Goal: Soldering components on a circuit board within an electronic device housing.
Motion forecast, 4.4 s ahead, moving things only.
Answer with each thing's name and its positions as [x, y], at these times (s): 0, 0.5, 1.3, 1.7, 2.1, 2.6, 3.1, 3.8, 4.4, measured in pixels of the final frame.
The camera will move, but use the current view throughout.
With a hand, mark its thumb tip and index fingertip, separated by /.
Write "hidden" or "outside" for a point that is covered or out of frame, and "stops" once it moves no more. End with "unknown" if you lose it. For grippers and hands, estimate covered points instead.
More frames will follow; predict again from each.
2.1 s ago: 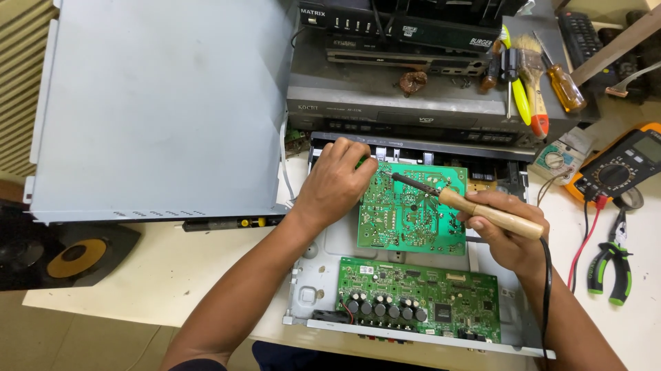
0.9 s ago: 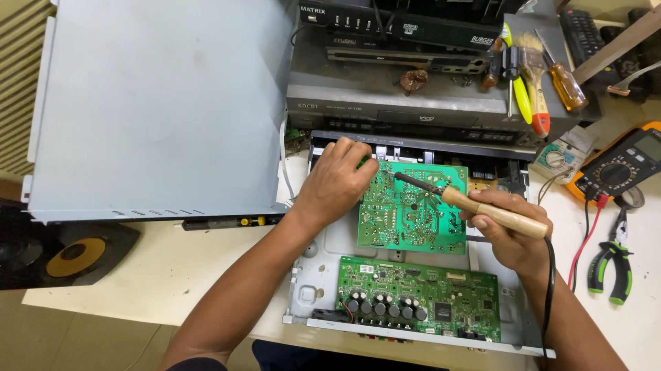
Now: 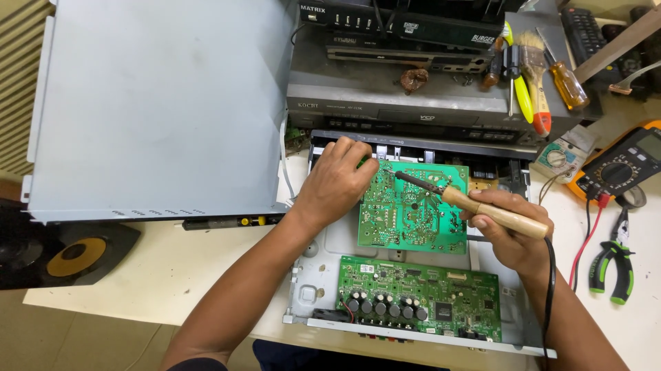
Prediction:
wooden-handled soldering iron: [467, 203] [467, 203] [472, 203] [468, 203] [468, 203] [468, 203] [468, 203] [495, 204] [490, 214]
green spool of solder wire: [362, 162] [362, 162] [362, 162] [362, 162] [365, 162] [367, 162] [367, 161] [345, 159] [350, 168]
left hand: [361, 163]/[365, 167] [361, 163]/[366, 167] [360, 163]/[365, 166] [361, 163]/[366, 166] [364, 165]/[367, 167] [366, 163]/[369, 167] [367, 164]/[370, 167] [358, 177]/[361, 166] [366, 184]/[365, 177]
right hand: [476, 218]/[475, 197] [475, 219]/[476, 198] [480, 217]/[479, 197] [479, 218]/[477, 198] [478, 219]/[478, 198] [476, 220]/[476, 199] [477, 218]/[477, 199] [511, 220]/[505, 196] [511, 226]/[499, 203]

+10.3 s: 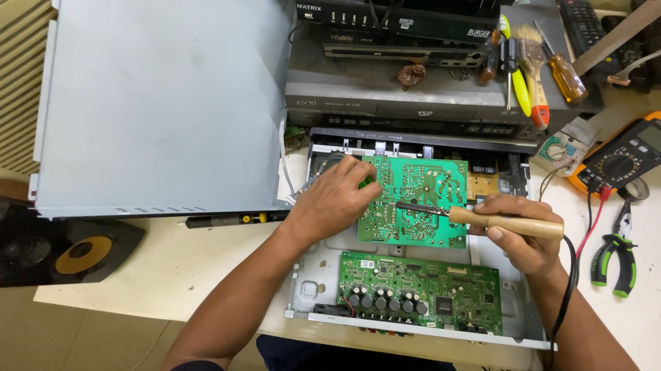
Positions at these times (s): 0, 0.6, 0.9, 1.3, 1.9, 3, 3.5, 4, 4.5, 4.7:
wooden-handled soldering iron: [474, 218] [475, 216] [491, 207] [489, 212] [488, 212] [469, 217] stops
green spool of solder wire: [365, 182] [362, 180] [359, 176] [374, 180] [349, 169] [355, 179] stops
left hand: [360, 191]/[371, 189] [358, 186]/[370, 184] [360, 183]/[366, 182] [365, 189]/[374, 188] [360, 181]/[360, 181] [358, 192]/[358, 192] stops
right hand: [489, 230]/[479, 208] [489, 228]/[481, 205] [514, 221]/[503, 199] [509, 222]/[497, 202] [508, 222]/[495, 202] [485, 228]/[474, 210] stops

